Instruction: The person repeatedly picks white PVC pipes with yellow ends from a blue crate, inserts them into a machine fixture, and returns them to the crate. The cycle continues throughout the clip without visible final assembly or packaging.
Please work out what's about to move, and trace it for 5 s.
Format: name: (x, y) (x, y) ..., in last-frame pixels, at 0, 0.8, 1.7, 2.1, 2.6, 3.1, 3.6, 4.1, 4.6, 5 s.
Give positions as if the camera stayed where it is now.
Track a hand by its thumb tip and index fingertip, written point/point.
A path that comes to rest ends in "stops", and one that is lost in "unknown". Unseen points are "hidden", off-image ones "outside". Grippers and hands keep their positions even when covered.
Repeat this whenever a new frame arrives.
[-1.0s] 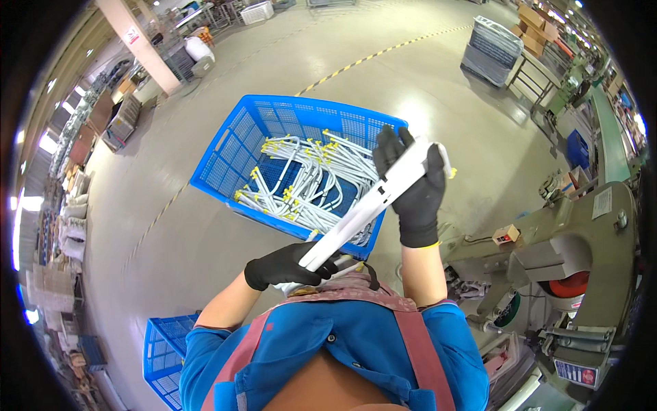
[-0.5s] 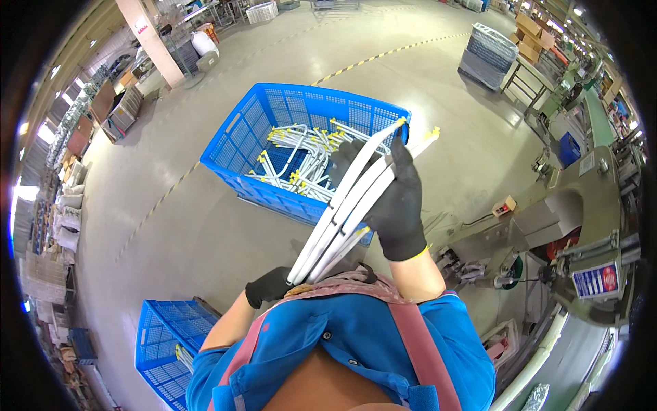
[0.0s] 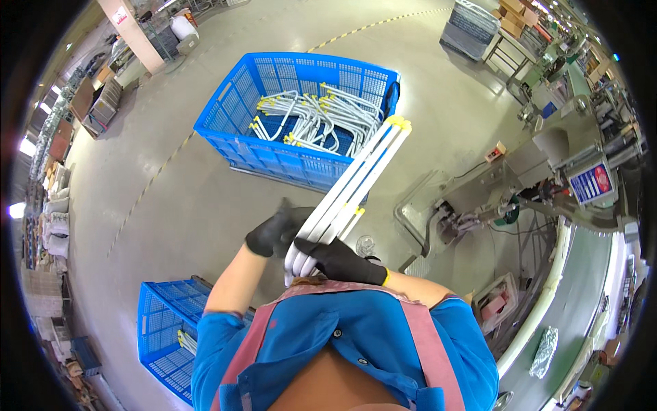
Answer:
bunch of white bent pipes with yellow ends: (344, 202) (430, 255) (465, 236) (459, 232) (454, 235) (453, 233) (463, 232) (459, 220) (457, 220) (450, 221)
left hand: (284, 199)/(329, 215) (389, 292)/(388, 276) (426, 258)/(421, 250) (423, 245)/(418, 246) (436, 244)/(431, 246) (426, 247)/(424, 245) (429, 246)/(426, 246) (426, 239)/(424, 241) (431, 236)/(428, 240) (427, 233)/(420, 240)
right hand: (306, 240)/(294, 249) (487, 218)/(495, 207) (513, 203)/(515, 197) (508, 191)/(508, 187) (506, 198)/(505, 195) (504, 211)/(501, 211) (512, 215)/(509, 217) (518, 198)/(519, 196) (515, 196)/(523, 185) (510, 190)/(505, 192)

